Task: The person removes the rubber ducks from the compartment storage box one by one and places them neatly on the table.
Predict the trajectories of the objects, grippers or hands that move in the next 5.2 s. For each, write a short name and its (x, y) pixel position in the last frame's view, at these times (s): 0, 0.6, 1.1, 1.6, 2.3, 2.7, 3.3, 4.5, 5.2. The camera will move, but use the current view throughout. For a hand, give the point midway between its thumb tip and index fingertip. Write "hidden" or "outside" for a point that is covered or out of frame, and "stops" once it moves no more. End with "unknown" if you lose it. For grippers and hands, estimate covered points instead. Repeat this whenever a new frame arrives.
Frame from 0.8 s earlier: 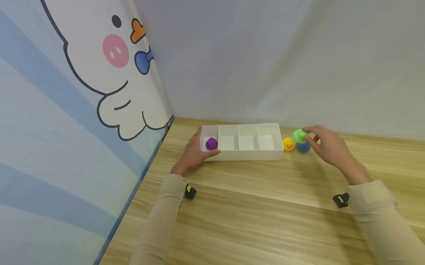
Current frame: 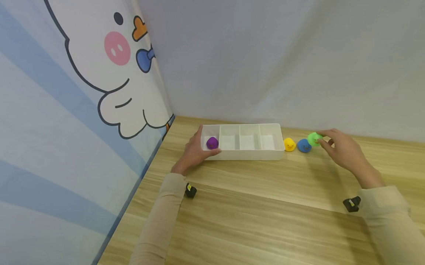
green rubber duck: (315, 139) (319, 143) (321, 147) stops
right hand: (308, 137) (312, 140) (312, 143) (312, 144) (314, 143) (314, 142) (306, 138) (283, 134) (272, 132)

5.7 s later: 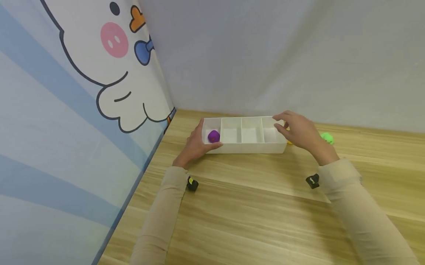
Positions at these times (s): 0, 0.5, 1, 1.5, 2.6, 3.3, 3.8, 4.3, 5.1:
right hand: (268, 124) (263, 123) (255, 124) (248, 125) (234, 130) (226, 130) (220, 131) (215, 132) (210, 134)

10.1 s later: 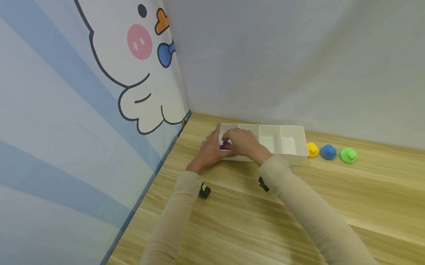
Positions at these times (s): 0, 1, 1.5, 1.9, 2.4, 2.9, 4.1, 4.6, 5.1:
purple rubber duck: (225, 145) (226, 139) (230, 136) (241, 134) (256, 138) (267, 138) (306, 141) (323, 144) (341, 147)
right hand: (222, 145) (224, 136) (226, 131) (236, 128) (249, 131) (261, 131) (295, 134) (311, 137) (328, 139)

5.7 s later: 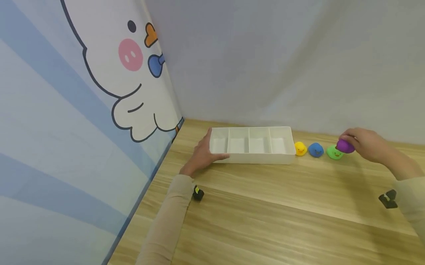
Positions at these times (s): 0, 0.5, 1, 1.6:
purple rubber duck: (345, 146) (356, 151) stops
right hand: (332, 139) (342, 144) (338, 148) (340, 142)

